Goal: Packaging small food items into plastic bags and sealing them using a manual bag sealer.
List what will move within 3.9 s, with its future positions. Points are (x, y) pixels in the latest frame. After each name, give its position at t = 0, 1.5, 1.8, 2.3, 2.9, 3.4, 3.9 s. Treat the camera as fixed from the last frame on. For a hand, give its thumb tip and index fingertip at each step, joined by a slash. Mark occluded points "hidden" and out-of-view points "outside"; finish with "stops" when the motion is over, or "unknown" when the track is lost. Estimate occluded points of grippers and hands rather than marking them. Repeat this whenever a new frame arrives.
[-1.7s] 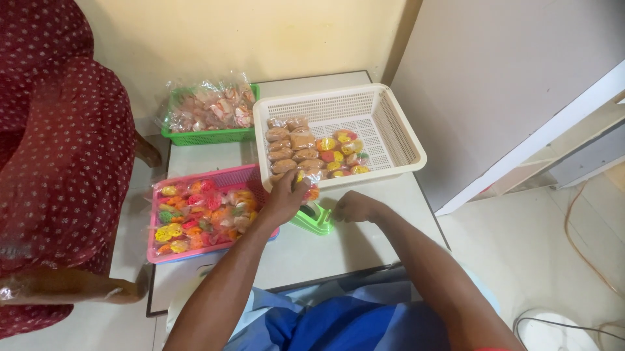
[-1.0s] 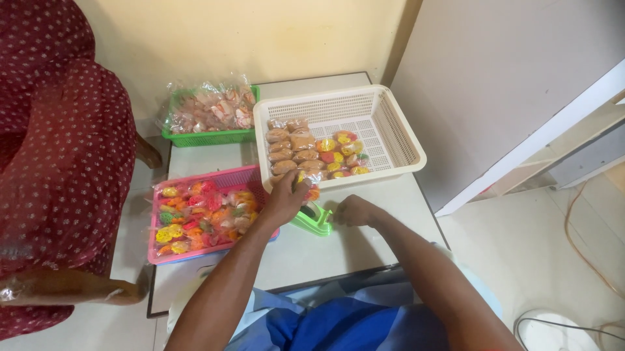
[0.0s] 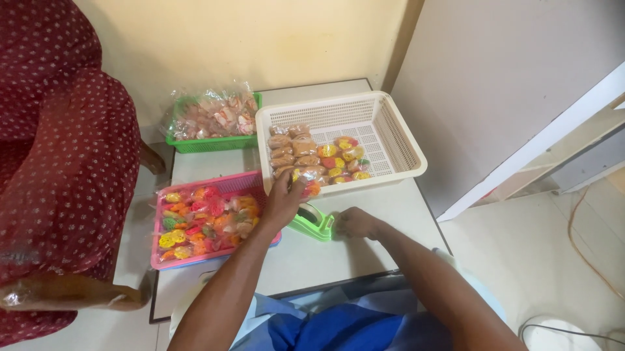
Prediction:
right hand: (339, 227)/(339, 230) (310, 182)/(305, 181) (308, 181)/(305, 183) (308, 184)/(306, 188) (306, 184)/(307, 188) (303, 184)/(306, 180) (308, 182)/(309, 181)

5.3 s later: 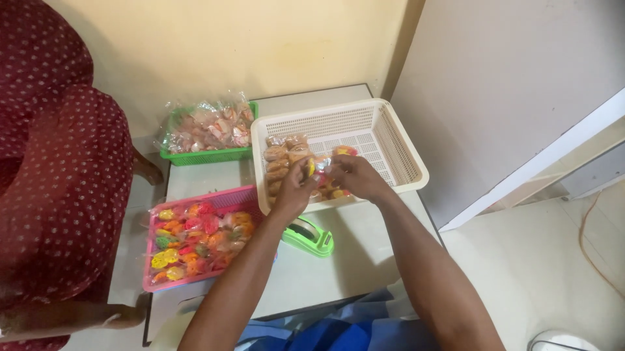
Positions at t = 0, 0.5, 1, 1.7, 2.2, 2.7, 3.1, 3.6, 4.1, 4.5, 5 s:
clear packet of yellow, orange and red snacks: (319, 171) (329, 146) (327, 138) (331, 153) (329, 153) (329, 150) (330, 151) (332, 145) (337, 150) stops
left hand: (314, 178)/(307, 157) (329, 156)/(325, 138) (322, 146)/(324, 133) (315, 164)/(320, 152) (314, 158)/(322, 151) (314, 160)/(320, 153) (313, 162)/(320, 151) (313, 159)/(320, 142) (305, 162)/(310, 149) (268, 178)/(268, 166) (218, 213)/(222, 202)
right hand: (331, 171)/(328, 165) (336, 147)/(337, 147) (329, 143)/(332, 141) (336, 167)/(335, 154) (338, 165)/(334, 153) (336, 154)/(333, 157) (340, 151)/(337, 155) (345, 144)/(345, 151) (352, 151)/(358, 149) (311, 166)/(313, 157) (251, 207)/(246, 200)

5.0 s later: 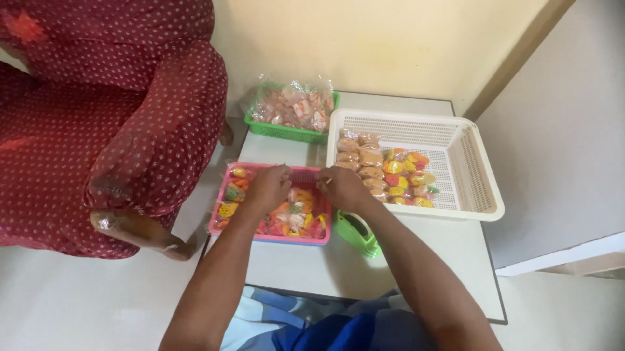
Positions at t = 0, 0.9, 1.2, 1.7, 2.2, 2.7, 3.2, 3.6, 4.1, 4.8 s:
clear packet of orange, white and green snacks: hidden (303, 186) (308, 179) (316, 182) (331, 183) (330, 190) (326, 193) (325, 194) (330, 198) (341, 195)
left hand: (288, 184)/(293, 176) (304, 198)/(295, 166) (302, 174)/(306, 168) (314, 160)/(313, 157) (323, 159)/(321, 162) (327, 162)/(324, 161) (324, 160)/(322, 163) (323, 161)/(321, 162) (334, 168)/(333, 166) (335, 175)/(334, 171)
right hand: (321, 187)/(317, 180) (309, 177)/(307, 173) (315, 165)/(312, 161) (325, 171)/(327, 159) (343, 164)/(337, 165) (340, 173)/(338, 171) (341, 177)/(339, 172) (334, 178)/(330, 177) (333, 180)/(334, 169) (353, 172)/(349, 168)

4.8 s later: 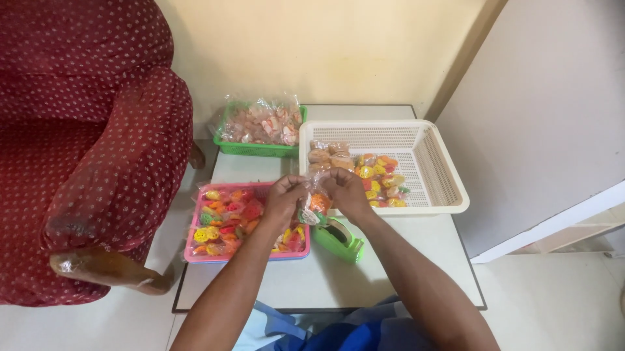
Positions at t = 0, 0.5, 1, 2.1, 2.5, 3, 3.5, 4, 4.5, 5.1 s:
clear packet of orange, white and green snacks: (314, 205) (315, 206) (317, 208) (315, 210) (315, 210) (315, 210) (316, 208) (317, 199) (319, 192) (318, 193)
left hand: (308, 186)/(306, 182) (313, 188)/(308, 182) (315, 187)/(310, 186) (313, 187)/(313, 187) (311, 189)/(312, 182) (309, 190)/(311, 184) (313, 195)/(308, 179) (322, 192)/(319, 177) (313, 189)/(313, 179) (311, 180)/(312, 178)
right hand: (324, 182)/(320, 178) (325, 181)/(320, 175) (320, 183)/(317, 176) (320, 187)/(314, 181) (323, 187)/(316, 183) (323, 190)/(315, 185) (320, 198)/(318, 189) (328, 186)/(323, 181) (332, 172)/(331, 186) (325, 184)/(323, 193)

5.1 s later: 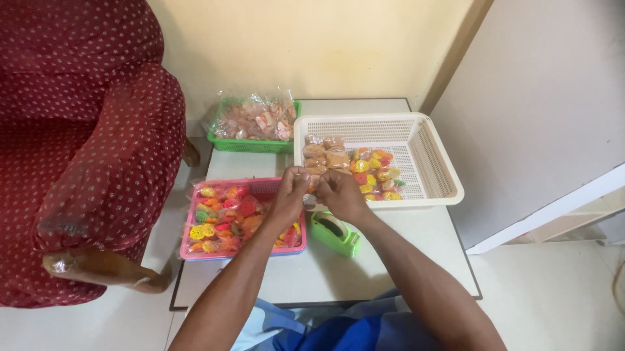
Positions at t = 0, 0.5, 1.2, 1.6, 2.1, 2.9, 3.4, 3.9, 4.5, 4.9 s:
clear packet of orange, white and green snacks: (312, 189) (313, 184) (325, 188) (340, 191) (341, 195) (342, 194) (339, 194) (334, 193) (340, 190) (340, 188)
left hand: (305, 176)/(307, 174) (310, 182)/(307, 174) (330, 190)/(324, 180) (348, 198)/(343, 185) (347, 201)/(342, 189) (345, 202)/(344, 190) (344, 200)/(340, 188) (341, 199)/(335, 186) (340, 194)/(338, 179) (343, 192)/(341, 177)
right hand: (319, 179)/(318, 189) (322, 183)/(323, 193) (357, 224)/(359, 223) (356, 233)/(351, 230) (357, 231)/(356, 232) (361, 240)/(359, 239) (364, 240)/(361, 238) (360, 242)/(357, 245) (360, 212)/(359, 216) (351, 195)/(349, 197)

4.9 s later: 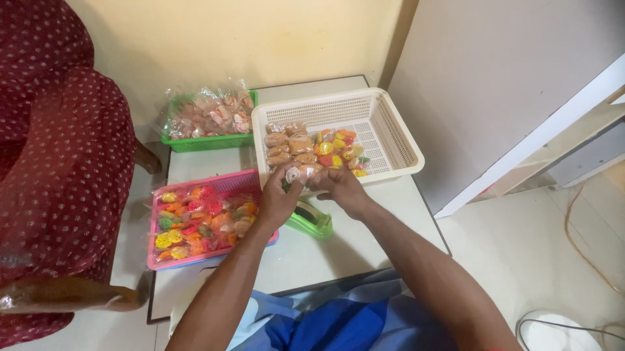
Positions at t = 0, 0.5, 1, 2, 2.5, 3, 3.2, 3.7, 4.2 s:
clear packet of orange, white and green snacks: (303, 175) (303, 176) (303, 177) (287, 172) (284, 178) (301, 161) (314, 147) (336, 127) (339, 136)
left hand: (305, 179)/(301, 164) (303, 181)/(301, 163) (303, 184)/(302, 166) (282, 171)/(281, 158) (278, 171)/(278, 159) (303, 171)/(294, 150) (321, 157)/(310, 141) (337, 136)/(333, 122) (338, 142)/(337, 128)
right hand: (315, 180)/(314, 183) (314, 179)/(312, 182) (312, 180)/(310, 182) (296, 178)/(302, 176) (288, 174)/(294, 173) (308, 166)/(308, 159) (322, 150)/(321, 143) (350, 119)/(346, 123) (345, 138)/(349, 130)

